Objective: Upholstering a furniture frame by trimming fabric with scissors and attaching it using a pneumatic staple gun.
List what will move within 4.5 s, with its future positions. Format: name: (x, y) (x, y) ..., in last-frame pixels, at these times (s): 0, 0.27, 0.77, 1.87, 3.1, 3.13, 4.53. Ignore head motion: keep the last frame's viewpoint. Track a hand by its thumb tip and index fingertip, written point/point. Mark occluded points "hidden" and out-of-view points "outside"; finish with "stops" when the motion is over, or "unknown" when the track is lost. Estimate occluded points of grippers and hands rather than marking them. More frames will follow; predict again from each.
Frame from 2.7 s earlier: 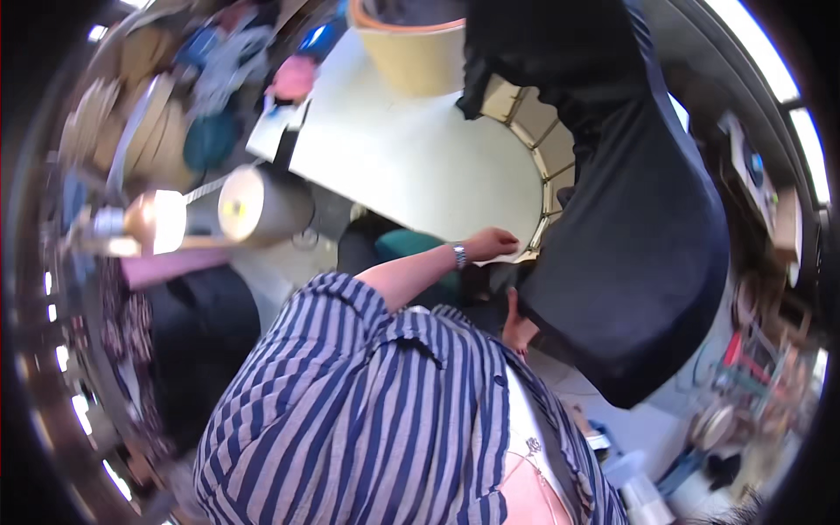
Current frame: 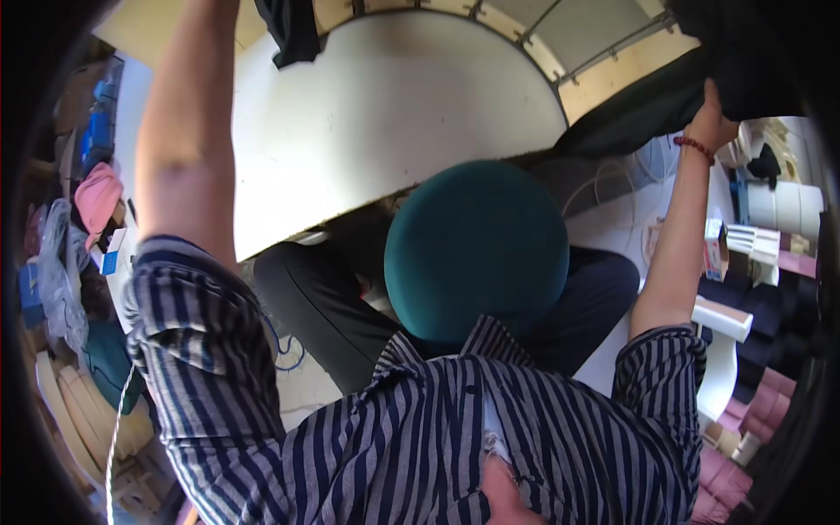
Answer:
curved chair frame with black fabric cover: (577, 39) outside outside outside outside outside (150, 27)
right hand: (710, 77)/(727, 83) (691, 67)/(702, 67) (654, 71)/(701, 96) (220, 0)/(215, 31) (194, 134)/(191, 129) (198, 131)/(195, 131) (91, 190)/(86, 153)

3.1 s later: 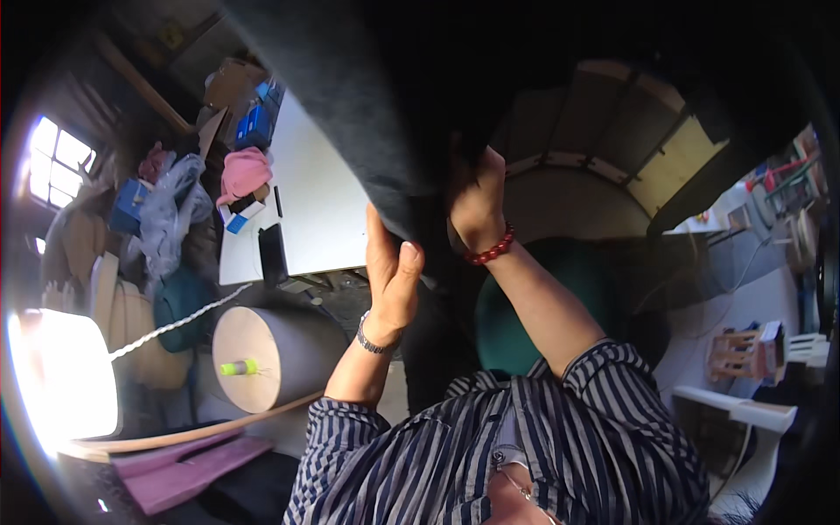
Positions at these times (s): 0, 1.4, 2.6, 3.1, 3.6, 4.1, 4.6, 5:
curved chair frame with black fabric cover: (551, 98) (360, 62) (448, 79) (520, 63) (542, 70) (563, 63) (532, 72) (532, 146)
left hand: (410, 232)/(381, 170) (302, 213)/(324, 141) (333, 183)/(322, 138) (387, 169)/(347, 132) (344, 107)/(319, 94) (585, 144)/(582, 110) (638, 206)/(640, 202) (462, 252)/(451, 242)
right hand: (447, 141)/(442, 141) (389, 127)/(387, 110) (395, 115)/(399, 105) (434, 128)/(448, 111) (722, 166)/(740, 169) (707, 179)/(726, 176) (679, 207)/(708, 208) (616, 283)/(629, 282)

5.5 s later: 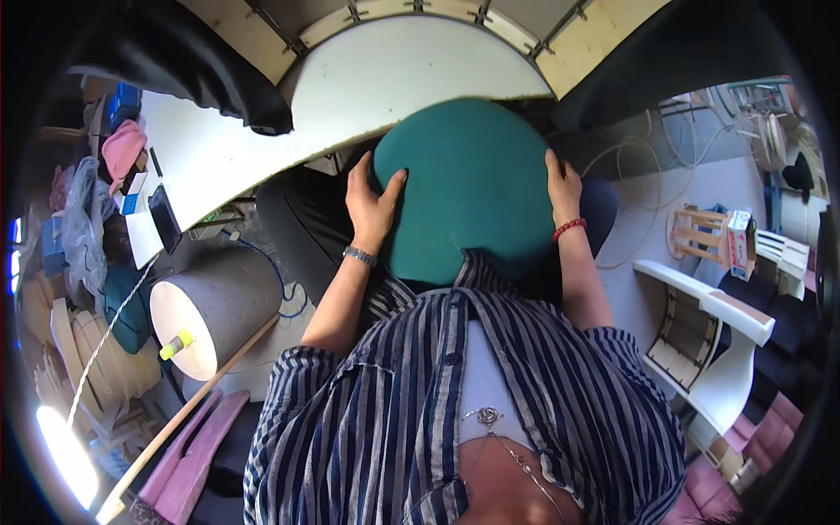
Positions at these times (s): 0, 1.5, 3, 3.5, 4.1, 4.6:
curved chair frame with black fabric cover: (407, 7) (399, 11) (422, 143) (422, 158) (438, 143) (446, 131)
round green padded stool: (465, 190) (471, 250) hidden hidden hidden hidden
left hand: (396, 173)/(362, 154) (120, 203)/(112, 188) (463, 67)/(455, 40) (503, 61)/(507, 55) (510, 77)/(521, 70) (534, 83)/(546, 73)
right hand: (550, 154)/(555, 161) (723, 69)/(722, 46) (523, 37)/(511, 24) (542, 40)/(532, 40) (569, 65)/(572, 65) (678, 63)/(681, 63)

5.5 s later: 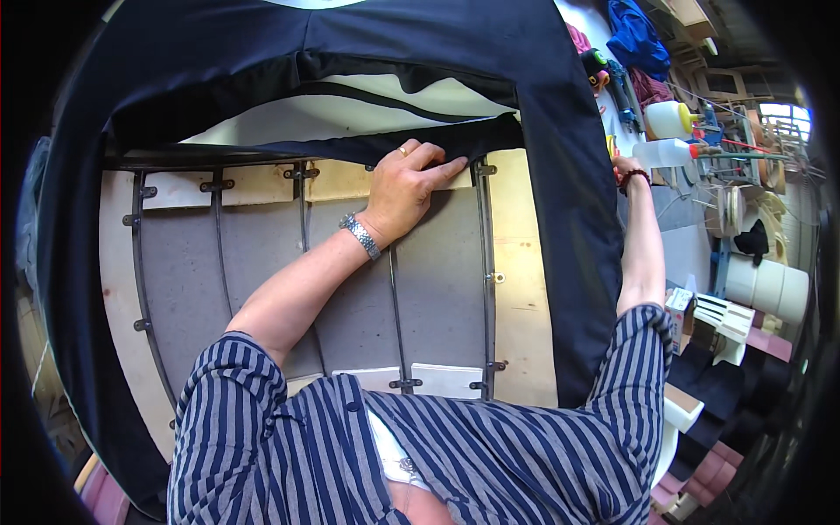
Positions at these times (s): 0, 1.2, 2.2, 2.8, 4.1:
scissors with yellow and orange handles: (613, 152) (516, 242) (500, 228) (495, 240) (459, 227)
left hand: (421, 174)/(444, 160) (433, 170)/(453, 157) (428, 173)/(436, 172) (399, 157)/(408, 127) (397, 168)/(401, 164)
right hand: (590, 152)/(593, 155) (501, 225)/(514, 270) (472, 214)/(497, 252) (484, 217)/(491, 264) (436, 214)/(460, 253)

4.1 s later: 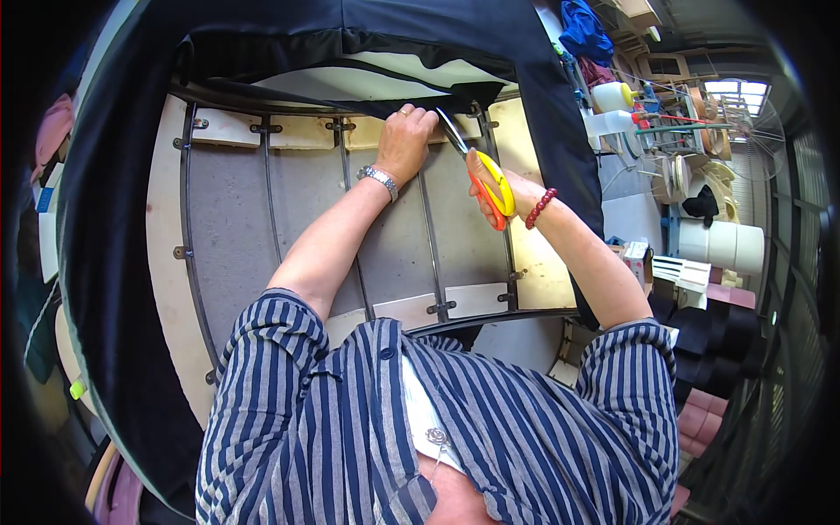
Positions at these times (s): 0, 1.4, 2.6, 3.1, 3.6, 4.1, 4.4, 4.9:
scissors with yellow and orange handles: (480, 171) (479, 180) (438, 167) (433, 178) (415, 176) (394, 173) stops
left hand: (425, 128)/(430, 125) (412, 125)/(412, 121) (375, 125)/(377, 126) (354, 127)/(367, 117) (347, 125)/(350, 109) (349, 127)/(351, 126) (343, 126)/(346, 125) (284, 97)/(293, 90)
right hand: (474, 152)/(478, 195) (469, 161)/(474, 202) (426, 148)/(433, 190) (422, 159)/(428, 204) (403, 155)/(407, 203) (375, 163)/(395, 195) (386, 165)/(399, 202) (393, 156)/(389, 200)

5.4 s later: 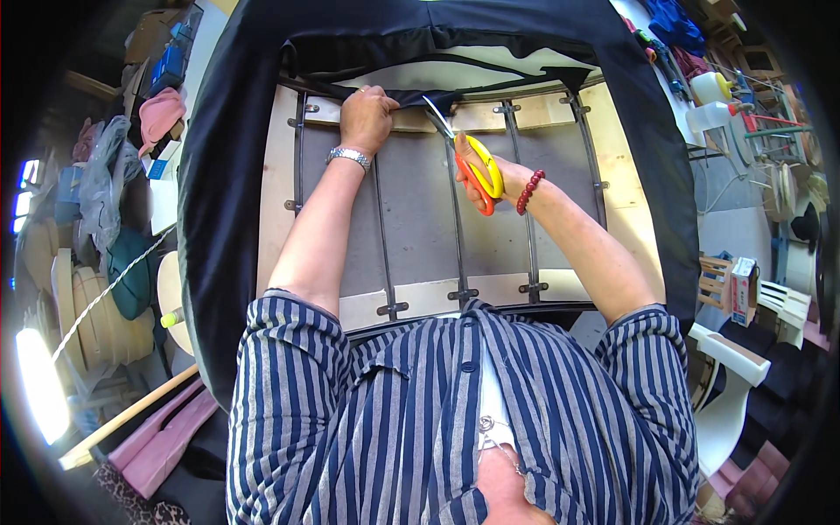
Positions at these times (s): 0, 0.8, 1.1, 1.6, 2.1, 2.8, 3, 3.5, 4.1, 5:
scissors with yellow and orange handles: (469, 156) (460, 163) (446, 167) (427, 160) (427, 165) (386, 85) (388, 87) (384, 88) (398, 96) (389, 162)
left hand: (388, 109)/(397, 108) (379, 114)/(392, 112) (364, 110)/(381, 108) (367, 111)/(379, 106) (365, 112)/(367, 110) (370, 93)/(373, 86) (340, 94)/(348, 92) (318, 92)/(319, 90) (317, 106)/(314, 103) (319, 104)/(316, 105)
right hand: (462, 137)/(464, 182) (448, 145)/(455, 187) (441, 143)/(441, 191) (420, 140)/(420, 187) (409, 149)/(421, 184) (382, 103)/(399, 87) (384, 106)/(400, 88) (380, 107)/(397, 90) (377, 116)/(390, 106) (384, 138)/(383, 188)

